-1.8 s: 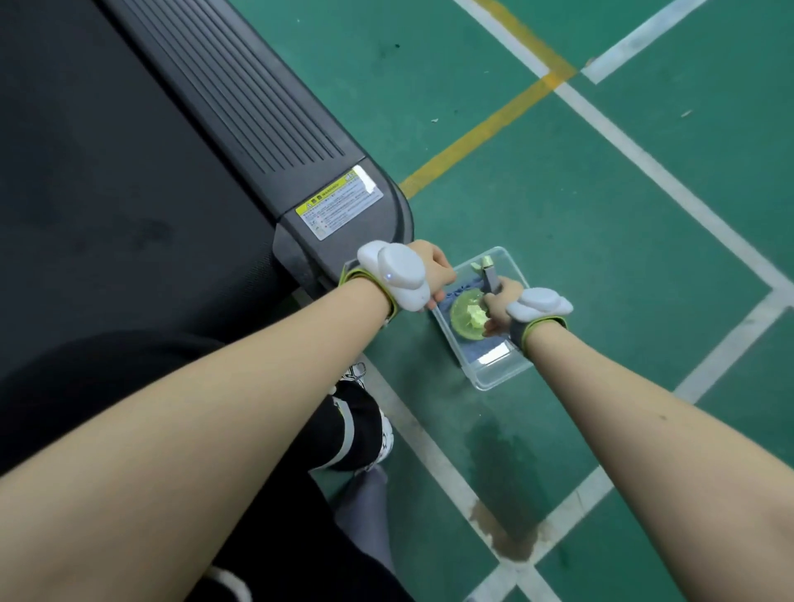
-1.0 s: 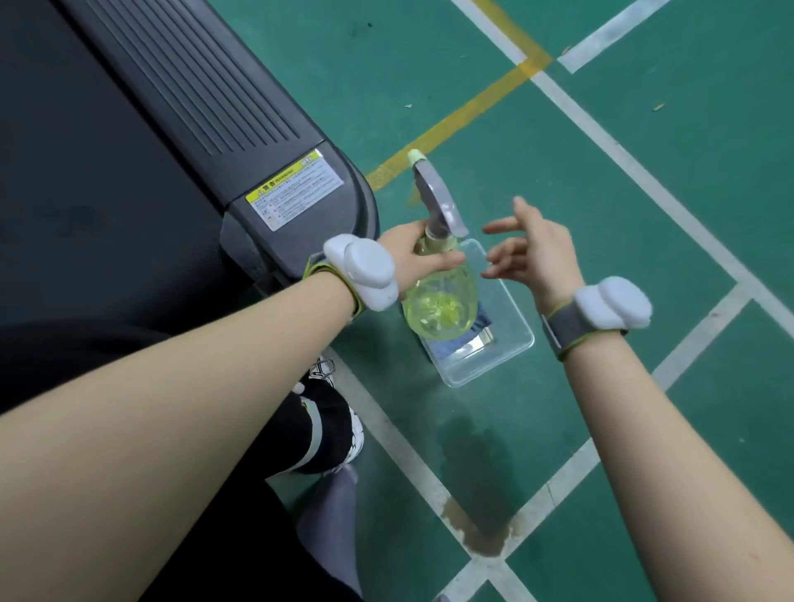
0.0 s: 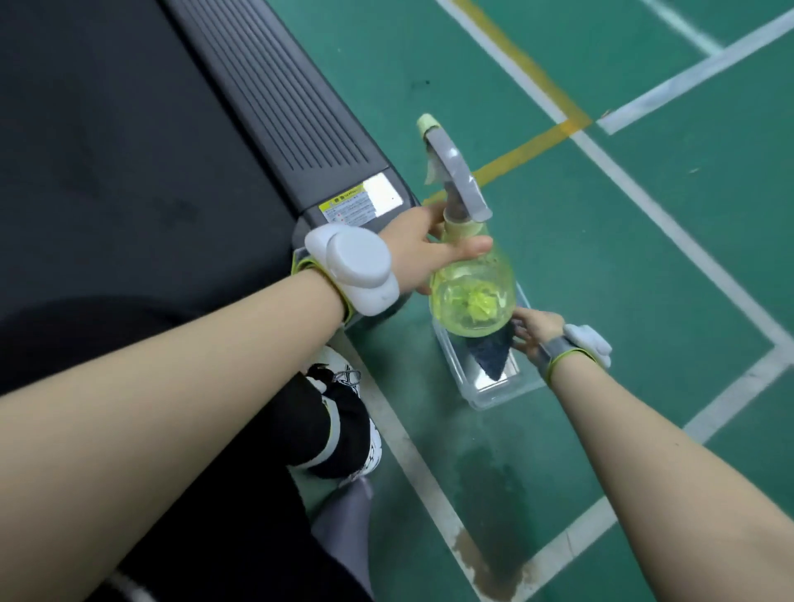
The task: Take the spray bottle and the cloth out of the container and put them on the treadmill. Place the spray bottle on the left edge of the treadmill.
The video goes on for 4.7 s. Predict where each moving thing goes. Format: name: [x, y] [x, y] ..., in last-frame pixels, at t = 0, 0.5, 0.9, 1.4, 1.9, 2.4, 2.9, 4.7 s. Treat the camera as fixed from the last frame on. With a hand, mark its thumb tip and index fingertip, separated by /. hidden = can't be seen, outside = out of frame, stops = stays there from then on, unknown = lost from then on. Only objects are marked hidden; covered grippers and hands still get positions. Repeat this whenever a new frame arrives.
green spray bottle: [468, 252] hidden hidden outside outside outside outside outside
blue cloth: [493, 349] [382, 167] outside [68, 280] stops
right hand: [500, 314]/[509, 312] [351, 95]/[315, 50] outside outside outside outside outside outside

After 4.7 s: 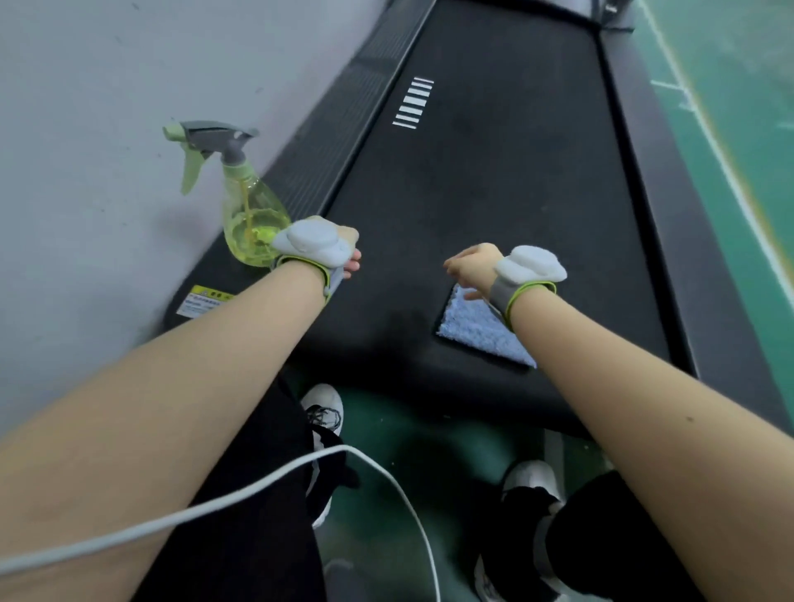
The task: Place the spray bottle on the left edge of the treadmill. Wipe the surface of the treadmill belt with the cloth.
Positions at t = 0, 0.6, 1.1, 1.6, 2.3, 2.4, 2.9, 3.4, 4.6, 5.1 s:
blue cloth: [481, 326] [475, 313] [406, 280] [389, 252] [367, 284] [364, 267] [360, 280] [345, 271] [376, 257] [368, 258]
right hand: [449, 269]/[446, 268] [490, 297]/[502, 308] [425, 242]/[405, 220] [408, 255]/[426, 254] [388, 275]/[394, 271] [383, 264]/[399, 265] [323, 297]/[351, 259] [317, 285]/[317, 257] [363, 279]/[357, 264] unknown

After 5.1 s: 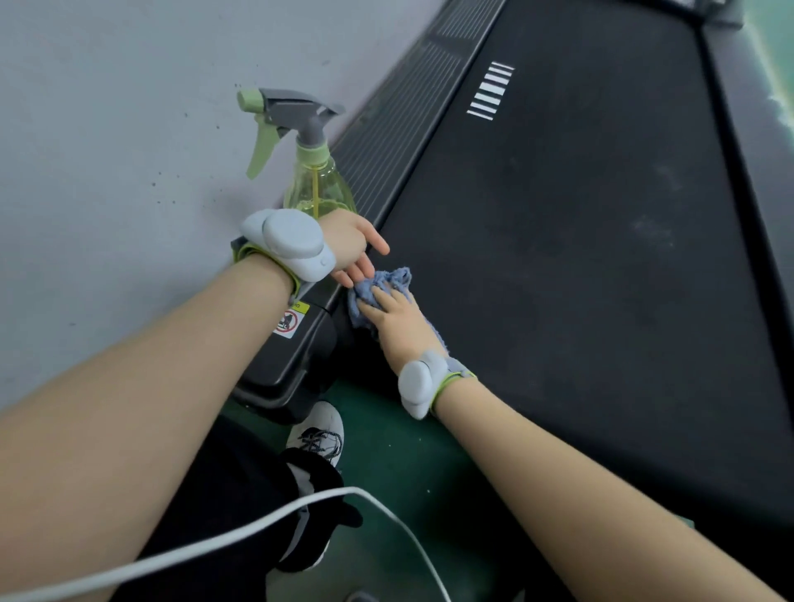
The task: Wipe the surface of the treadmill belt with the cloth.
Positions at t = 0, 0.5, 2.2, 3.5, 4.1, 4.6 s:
blue cloth: [432, 264] [425, 263] [381, 326] [692, 382] [662, 345] [594, 307]
left hand: [371, 251]/[381, 250] [392, 253]/[399, 259] [375, 260]/[385, 268] [532, 300]/[548, 299] [512, 311]/[527, 289] [519, 311]/[517, 307]

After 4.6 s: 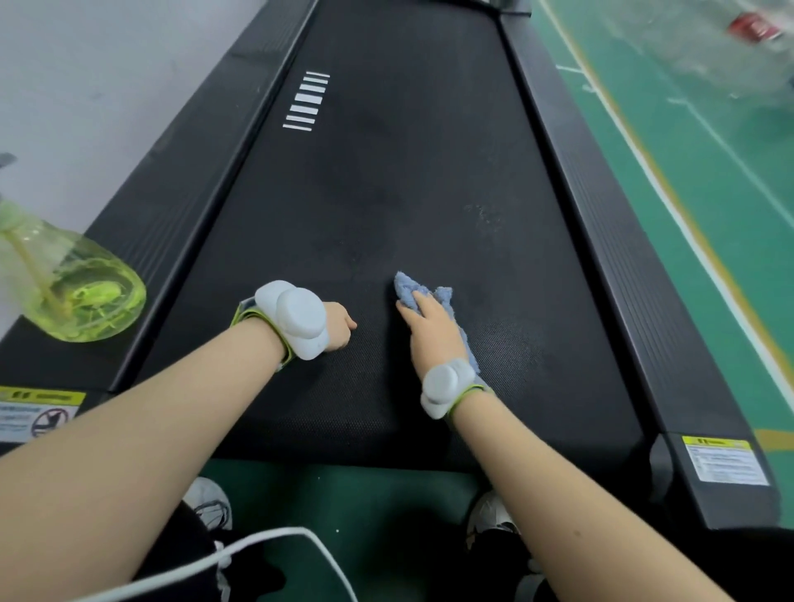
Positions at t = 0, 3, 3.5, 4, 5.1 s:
blue cloth: [426, 300] [369, 359] [459, 372] [536, 389] [440, 371]
left hand: [344, 328]/[351, 321] [302, 328]/[322, 309] [283, 333]/[310, 312] [322, 340]/[343, 319] [362, 359]/[381, 345]
right hand: [413, 320]/[397, 300] [372, 380]/[360, 347] [460, 383]/[445, 368] [543, 415]/[531, 382] [458, 402]/[441, 379]

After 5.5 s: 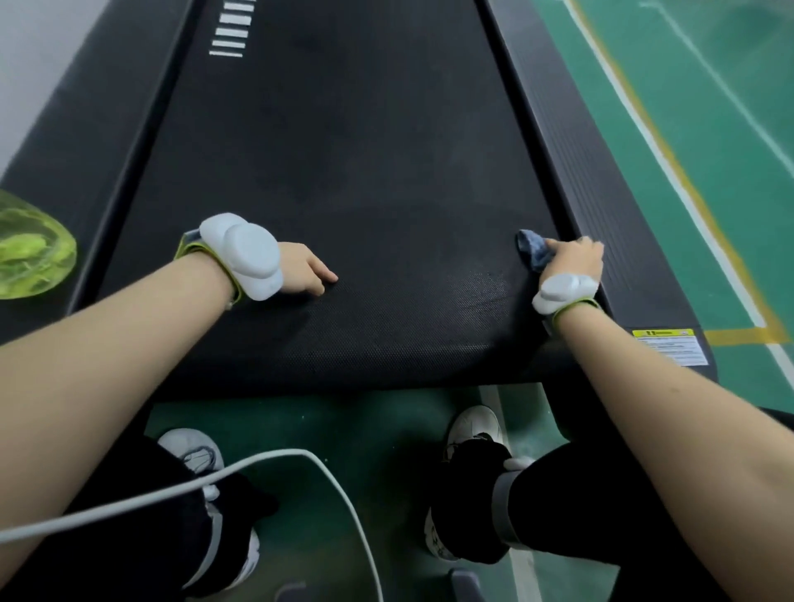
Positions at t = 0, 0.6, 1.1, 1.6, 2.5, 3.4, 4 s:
blue cloth: [536, 251] [553, 282] [384, 257] [526, 216] [541, 202] [180, 210] [266, 189]
left hand: [318, 288]/[337, 276] [298, 294]/[315, 263] [288, 303]/[315, 249] [286, 278]/[304, 231] [292, 283]/[312, 245] [185, 316]/[205, 271] [171, 316]/[197, 275]
right hand: [561, 259]/[546, 241] [559, 297]/[572, 297] [406, 314]/[395, 274] [530, 231]/[537, 226] [553, 218]/[561, 216] [198, 218]/[189, 204] [271, 199]/[278, 196]

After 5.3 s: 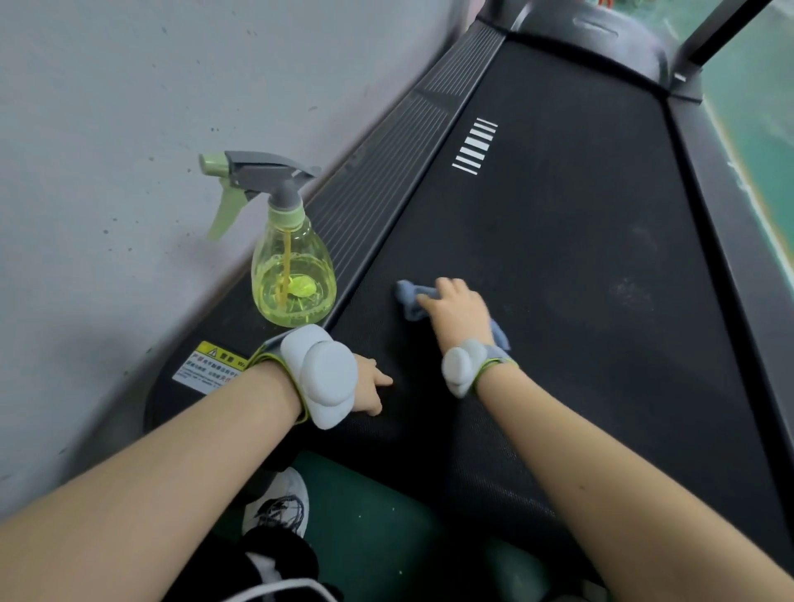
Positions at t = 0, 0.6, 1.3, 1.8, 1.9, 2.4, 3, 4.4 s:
blue cloth: [418, 299] [386, 282] [519, 285] [446, 274] [502, 280] [397, 263] [547, 291] [455, 280]
left hand: [377, 400]/[393, 366] [382, 386]/[397, 352] [407, 382]/[422, 356] [399, 380]/[414, 352] [395, 378]/[409, 352] [394, 374]/[411, 346] [436, 369]/[453, 340] [458, 382]/[471, 352]
right hand: [425, 310]/[420, 307] [406, 290]/[391, 272] [531, 302]/[531, 292] [470, 277]/[458, 270] [523, 290]/[514, 282] [410, 276]/[406, 268] [560, 316]/[558, 302] [477, 298]/[460, 277]

